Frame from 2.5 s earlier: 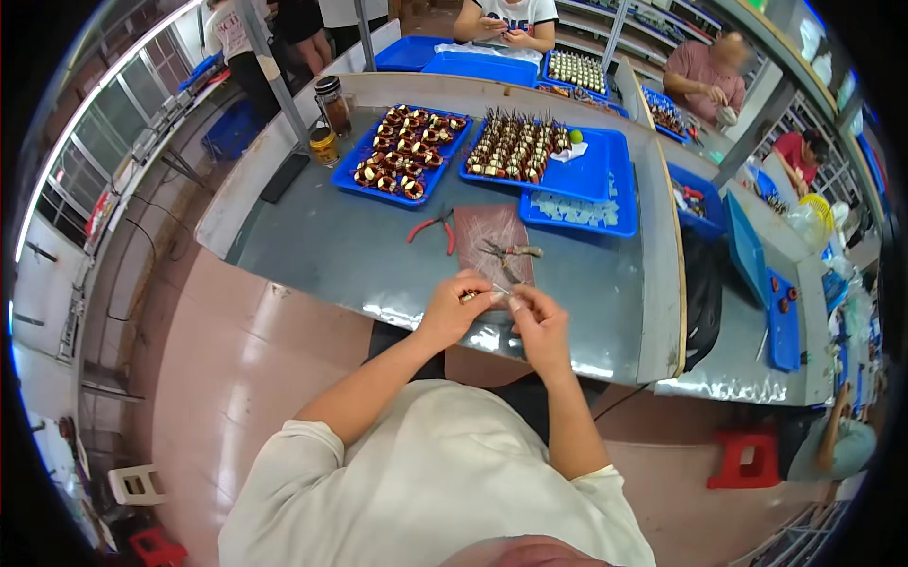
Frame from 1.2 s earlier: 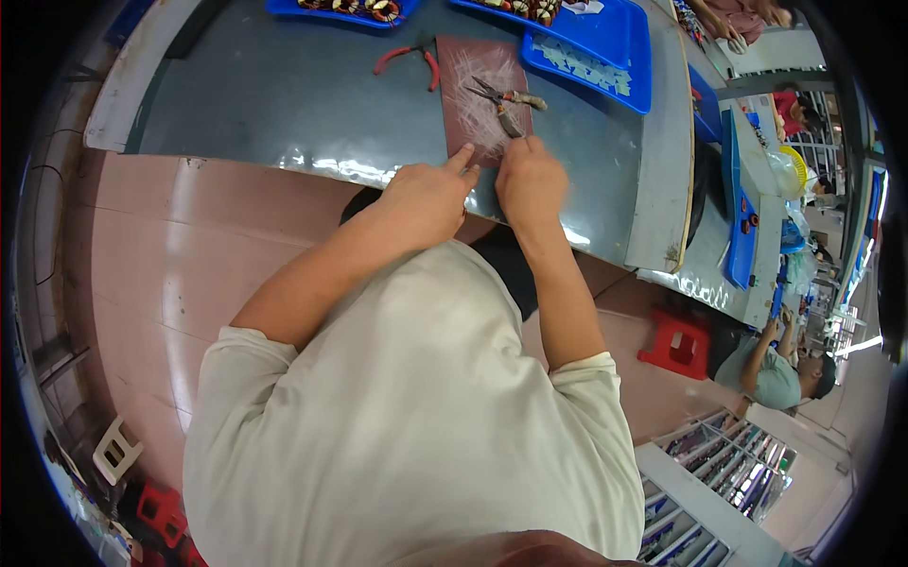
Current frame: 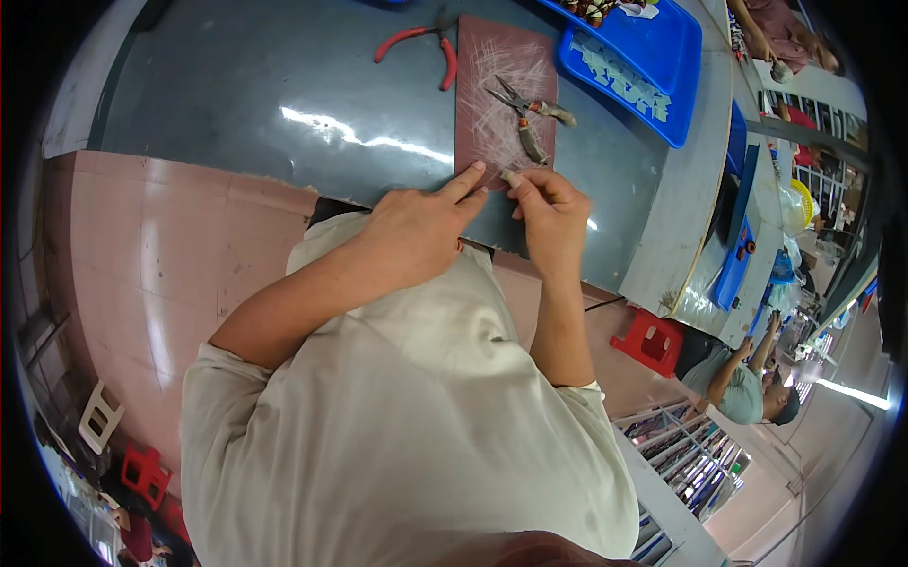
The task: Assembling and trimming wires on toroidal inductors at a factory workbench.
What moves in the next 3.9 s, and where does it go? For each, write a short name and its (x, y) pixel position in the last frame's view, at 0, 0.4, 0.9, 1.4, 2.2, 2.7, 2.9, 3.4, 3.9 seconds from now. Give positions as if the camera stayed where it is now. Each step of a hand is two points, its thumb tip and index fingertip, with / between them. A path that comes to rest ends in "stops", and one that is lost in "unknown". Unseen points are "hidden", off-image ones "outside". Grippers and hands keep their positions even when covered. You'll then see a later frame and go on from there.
small pale plastic spacer: (506, 176) (522, 175) (542, 175) (516, 170) (536, 178) (530, 171) (526, 169) (534, 172) (541, 175)
right hand: (516, 177)/(517, 176) (508, 187)/(513, 185) (550, 176)/(552, 167) (524, 174)/(525, 173) (540, 178)/(541, 175) (535, 172)/(537, 162) (535, 170)/(537, 166) (526, 176)/(530, 176) (551, 174)/(553, 167)

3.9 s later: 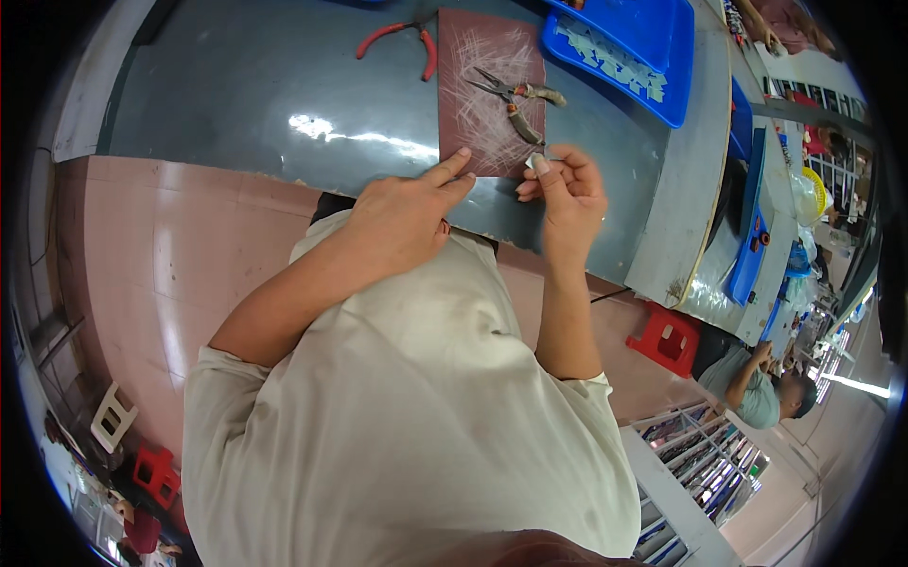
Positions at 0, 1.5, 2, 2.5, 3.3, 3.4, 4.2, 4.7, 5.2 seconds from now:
copper-wound toroidal inductor: (444, 227) (439, 216) (436, 214) (437, 212) (416, 139) (420, 143) (430, 152) (432, 153) (438, 163)
small pale plastic spacer: (532, 162) (535, 159) (498, 160) (486, 159) (456, 157) (447, 159) (436, 163) (438, 168) (439, 173)
left hand: (432, 219)/(463, 178) (434, 210)/(466, 173) (432, 207)/(465, 172) (432, 206)/(465, 171) (386, 78)/(437, 113) (394, 81)/(442, 118) (423, 106)/(448, 136) (431, 111)/(456, 139) (447, 126)/(463, 154)
right hand: (542, 160)/(544, 152) (554, 155)/(538, 161) (507, 164)/(508, 175) (511, 179)/(515, 171) (467, 172)/(474, 163) (461, 169)/(467, 162) (450, 179)/(450, 166) (448, 185)/(442, 172) (453, 183)/(452, 172)

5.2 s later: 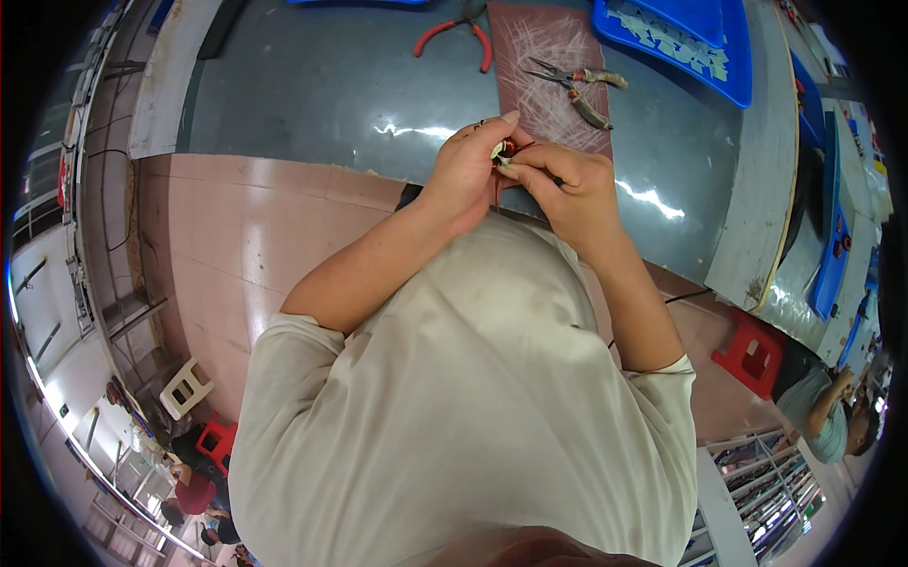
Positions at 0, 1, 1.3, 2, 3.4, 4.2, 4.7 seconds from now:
copper-wound toroidal inductor: (502, 152) (512, 157) (511, 159) (513, 155) (529, 171) stops
small pale plastic spacer: (502, 160) (507, 167) (506, 169) hidden (528, 168) stops
left hand: (507, 114)/(527, 142) (519, 130)/(524, 141) (521, 133)/(519, 147) (519, 131)/(524, 143) (515, 174)/(535, 137) (524, 199)/(536, 143) (524, 195)/(529, 145)
right hand: (516, 169)/(515, 159) (517, 169)/(532, 160) (514, 172)/(531, 161) (514, 166)/(530, 161) (552, 178)/(552, 156) (545, 176)/(561, 153) (530, 186)/(547, 159)

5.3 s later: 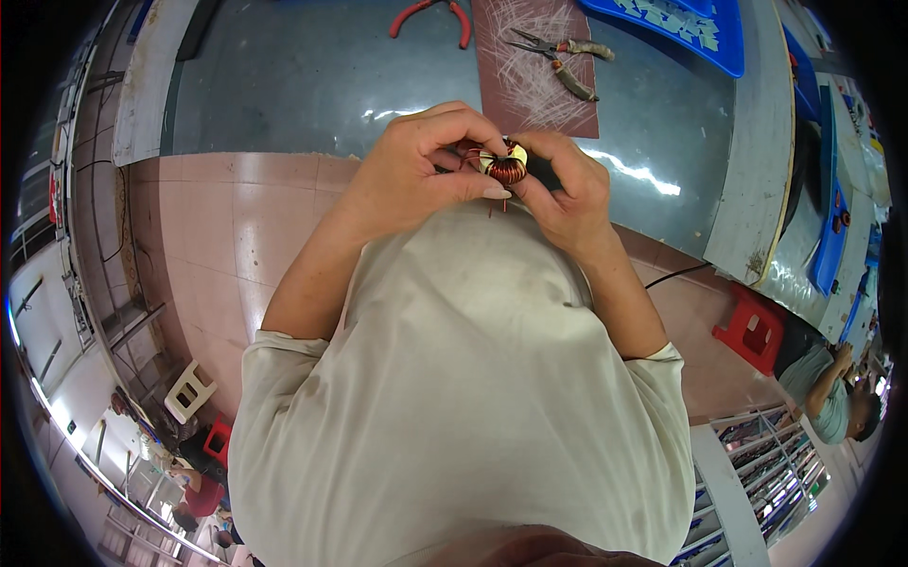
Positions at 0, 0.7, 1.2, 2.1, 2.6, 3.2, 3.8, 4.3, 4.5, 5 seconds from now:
copper-wound toroidal inductor: (504, 162) (508, 118) (500, 95) (494, 103) (450, 77) (467, 70) (338, 34) (476, 128) (482, 129) (506, 136)
small pale plastic spacer: (511, 139) (511, 129) (510, 108) (504, 112) (463, 82) (480, 78) (623, 83) (519, 94) (509, 98) (537, 107)
needle-nose pliers with worn grey handles: (560, 54) (560, 54) (560, 54) (560, 54) (560, 52) (538, 98) (651, 118) (566, 121) (562, 123) (604, 99)
left hand: (496, 187)/(497, 151) (492, 108)/(506, 111) (488, 100)/(487, 88) (484, 103)/(479, 102) (448, 91)/(452, 55) (464, 87)/(474, 46) (338, 45)/(342, 20) (503, 93)/(503, 103) (508, 100)/(506, 112) (526, 112)/(523, 120)
right hand: (510, 173)/(516, 141) (509, 145)/(513, 119) (520, 126)/(520, 124) (514, 128)/(511, 130) (560, 74)/(574, 41) (538, 110)/(541, 93) (646, 126)/(648, 128) (563, 130)/(575, 125) (560, 130)/(571, 120) (542, 113)/(538, 108)

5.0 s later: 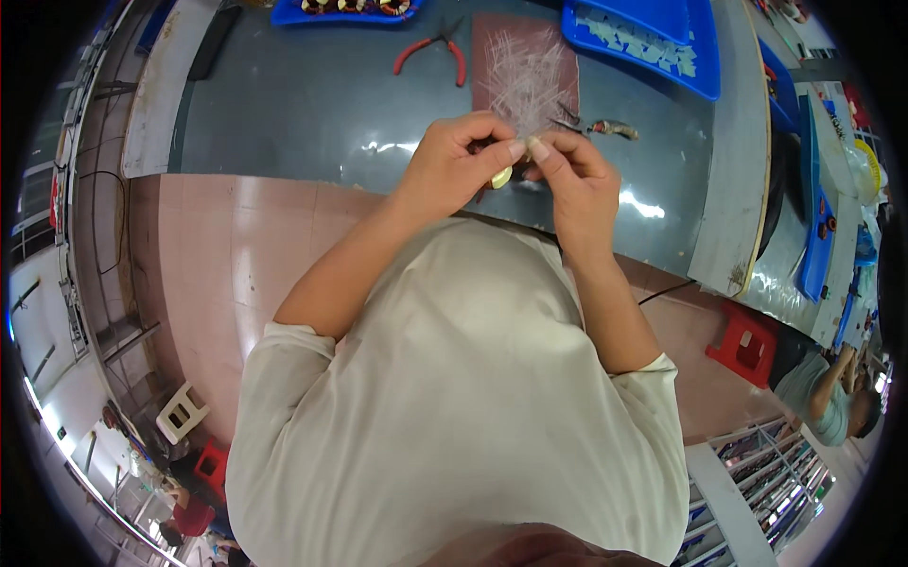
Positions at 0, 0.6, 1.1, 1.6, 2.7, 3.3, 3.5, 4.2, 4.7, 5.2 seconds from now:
small pale plastic spacer: (526, 145) (534, 153) (520, 160) (512, 164) (511, 164) (511, 164) (507, 164) (498, 167) (501, 171) (505, 176)
left hand: (516, 149)/(514, 157) (510, 186)/(516, 137) (499, 188)/(503, 146) (503, 195)/(515, 150) (502, 187)/(515, 144) (504, 190)/(516, 146) (502, 191)/(515, 145) (496, 192)/(513, 149) (497, 199)/(515, 156) (501, 198)/(520, 157)
right hand: (531, 150)/(527, 145) (546, 150)/(537, 150) (531, 164)/(527, 159) (523, 166)/(523, 163) (521, 168)/(525, 161) (522, 165)/(525, 162) (524, 167)/(525, 158) (519, 181)/(516, 168) (521, 196)/(513, 182) (519, 185)/(520, 176)

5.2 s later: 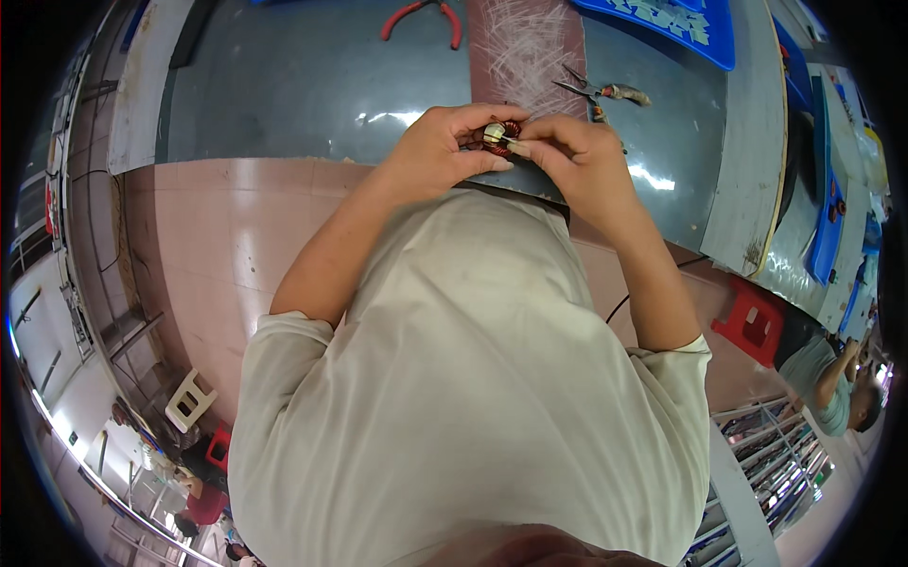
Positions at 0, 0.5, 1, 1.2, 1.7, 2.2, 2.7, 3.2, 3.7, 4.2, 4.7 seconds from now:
copper-wound toroidal inductor: (499, 137) (501, 147) (493, 136) (495, 128) (528, 87) (531, 50) (541, 69) (524, 91) (524, 55) (522, 83) (541, 115)
small pale plastic spacer: (508, 140) (507, 150) (499, 136) (496, 130) (526, 88) hidden hidden hidden hidden (525, 90) (542, 128)
left hand: (504, 165)/(524, 120) (501, 172)/(524, 129) (495, 167)/(516, 122) (501, 155)/(513, 101) (530, 100)/(549, 62) (527, 48)/(542, 17) (531, 75)/(533, 61) (511, 99)/(515, 72) (508, 42)/(522, 35) (512, 82)/(520, 60) (529, 136)/(541, 85)
right hand: (524, 150)/(525, 141) (522, 153)/(525, 148) (512, 149)/(528, 142) (530, 128)/(537, 126) (550, 112)/(542, 80) (551, 62)/(538, 44) (551, 80)/(551, 69) (534, 107)/(536, 96) (570, 53)/(536, 56) (563, 87)/(524, 81) (561, 134)/(561, 97)

